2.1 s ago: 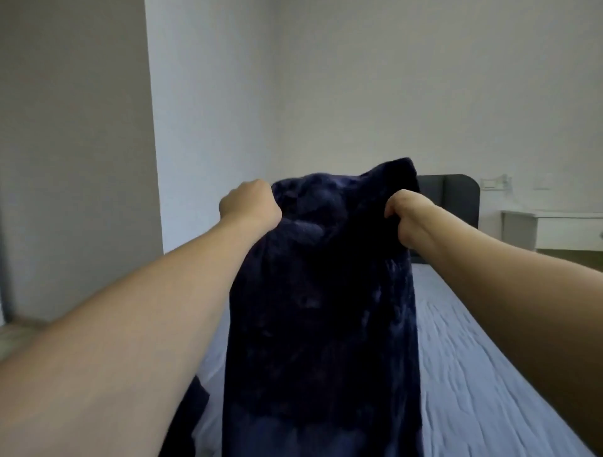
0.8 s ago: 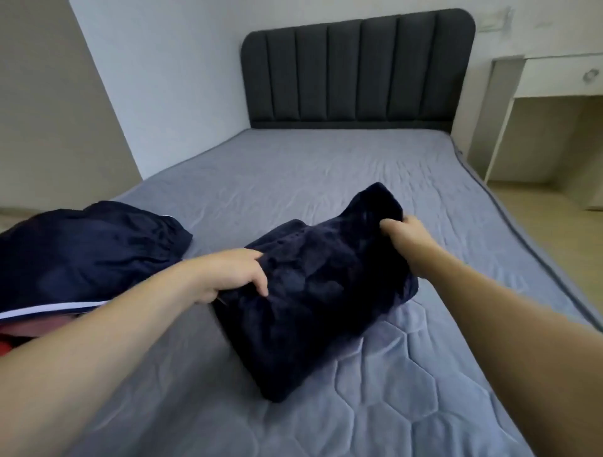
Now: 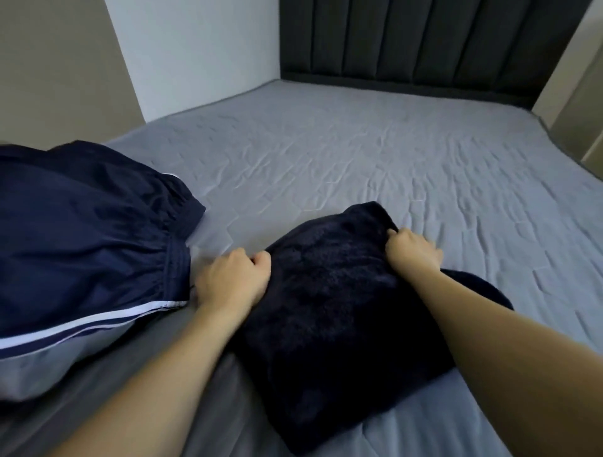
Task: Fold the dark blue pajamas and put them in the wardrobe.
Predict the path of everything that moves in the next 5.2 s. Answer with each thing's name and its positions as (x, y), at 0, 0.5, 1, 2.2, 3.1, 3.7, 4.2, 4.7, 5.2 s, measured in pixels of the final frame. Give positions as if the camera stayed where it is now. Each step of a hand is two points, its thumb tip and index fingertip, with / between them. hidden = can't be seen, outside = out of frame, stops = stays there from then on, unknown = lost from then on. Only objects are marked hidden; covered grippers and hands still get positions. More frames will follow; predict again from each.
dark blue fleece pajamas: (344, 320) (352, 322) (358, 329) hidden hidden hidden hidden hidden hidden
left hand: (251, 252)/(238, 267) (379, 413)/(329, 306) (289, 283)/(244, 302) unknown
right hand: (397, 234)/(400, 240) (400, 234)/(405, 256) (391, 242)/(404, 272) unknown

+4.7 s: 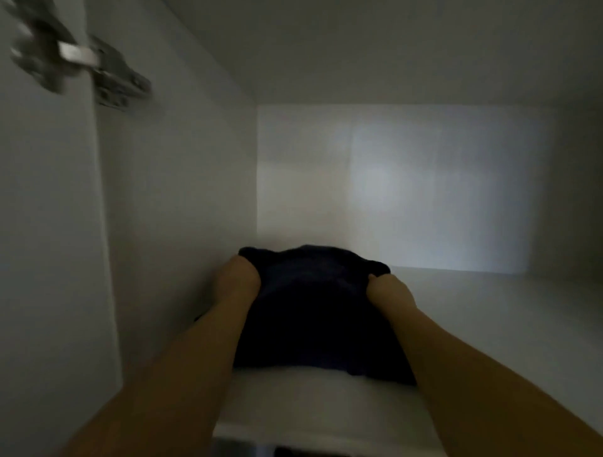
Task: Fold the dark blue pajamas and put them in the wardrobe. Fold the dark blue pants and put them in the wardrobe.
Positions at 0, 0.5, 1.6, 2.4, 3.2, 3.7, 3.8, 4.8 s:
dark blue fleece pajamas: (314, 311) (307, 268) (318, 275) hidden hidden hidden hidden hidden
left hand: (244, 267)/(243, 270) (259, 247)/(257, 249) (584, 335)/(562, 306) unknown
right hand: (373, 273)/(376, 282) (347, 259)/(351, 260) outside unknown

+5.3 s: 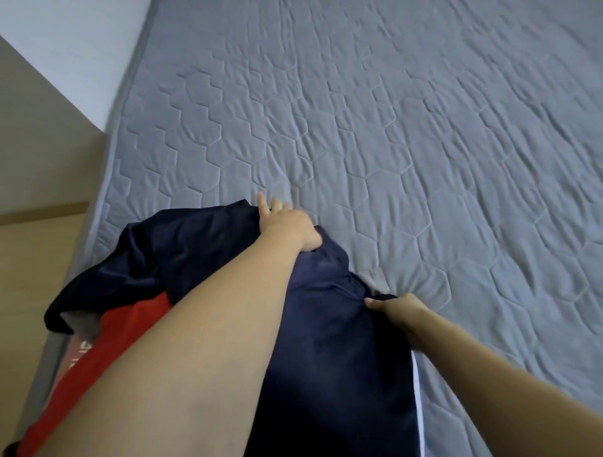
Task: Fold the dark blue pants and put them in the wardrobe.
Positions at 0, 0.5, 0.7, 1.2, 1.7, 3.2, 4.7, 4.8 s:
dark blue pants with white stripes: (330, 363) (253, 338) hidden hidden hidden (549, 175) outside outside
right hand: (358, 302)/(373, 309) outside unknown

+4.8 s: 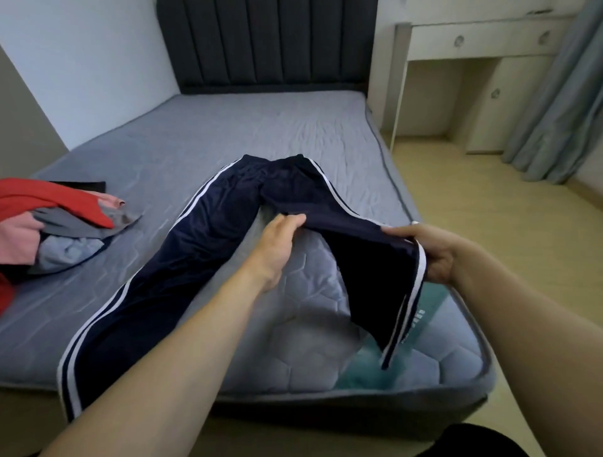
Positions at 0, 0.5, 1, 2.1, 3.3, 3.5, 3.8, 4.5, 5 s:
dark blue pants with white stripes: (259, 205) (267, 207) (280, 254) (251, 228) (330, 285) (330, 285) (308, 254) (295, 221) (320, 221)
left hand: (304, 217)/(311, 215) (350, 238)/(340, 218) (261, 305)/(259, 313) (130, 286)/(150, 274) (313, 299)/(326, 299) (305, 260)/(314, 252) (286, 223)/(287, 212) (279, 175)/(275, 175) (315, 169)/(315, 171)
right hand: (379, 237)/(370, 247) (425, 285)/(403, 286) (368, 278)/(367, 269) (223, 317)/(223, 319) (397, 355)/(433, 374) (355, 271)/(371, 278) (319, 237)/(327, 241) (312, 204)/(315, 207) (339, 198)/(348, 200)

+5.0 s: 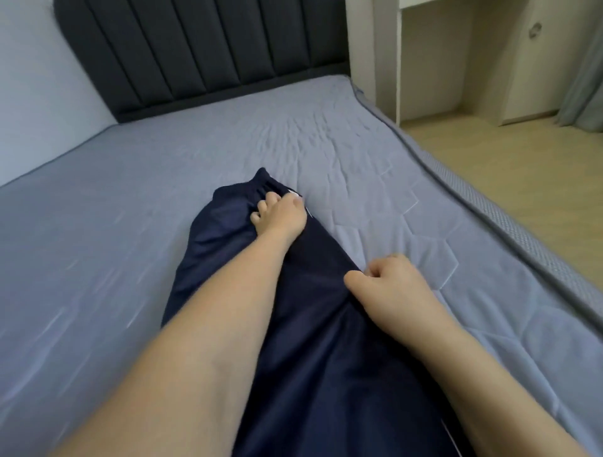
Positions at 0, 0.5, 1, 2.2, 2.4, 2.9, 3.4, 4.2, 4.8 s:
dark blue pants with white stripes: (316, 330) (282, 327) (290, 323) (329, 445) outside hidden hidden hidden outside
left hand: (288, 199)/(289, 202) (212, 208)/(209, 216) (243, 204)/(221, 186) (305, 348)/(281, 298) outside/(295, 390) unknown
right hand: (350, 275)/(376, 283) (332, 278)/(351, 293) (343, 265)/(367, 282) (362, 357)/(390, 373) outside unknown

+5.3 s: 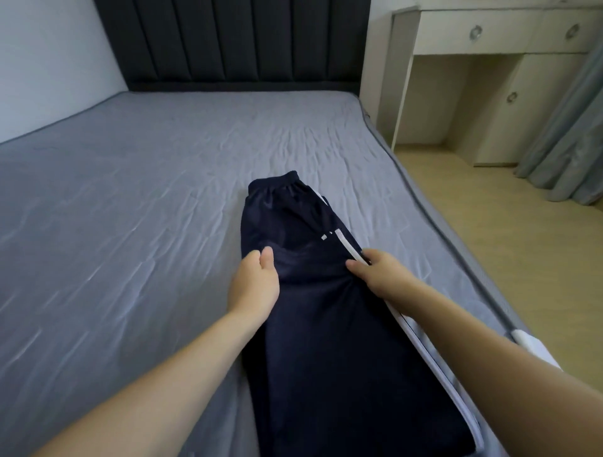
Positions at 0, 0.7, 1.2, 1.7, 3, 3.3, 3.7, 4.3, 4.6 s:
dark blue pants with white stripes: (325, 325) (291, 265) (308, 278) (307, 292) outside (328, 417) (322, 375) outside outside
left hand: (260, 247)/(261, 272) (248, 192)/(246, 199) (235, 245)/(254, 249) (263, 384)/(272, 378) (260, 398)/(250, 395) (274, 298)/(271, 301) (270, 257)/(267, 263) outside outside
right hand: (345, 259)/(348, 270) (303, 187)/(313, 196) (351, 266)/(350, 259) (398, 353)/(394, 362) (414, 404)/(431, 427) (376, 291)/(378, 298) (365, 247)/(362, 254) (378, 437)/(383, 380) outside

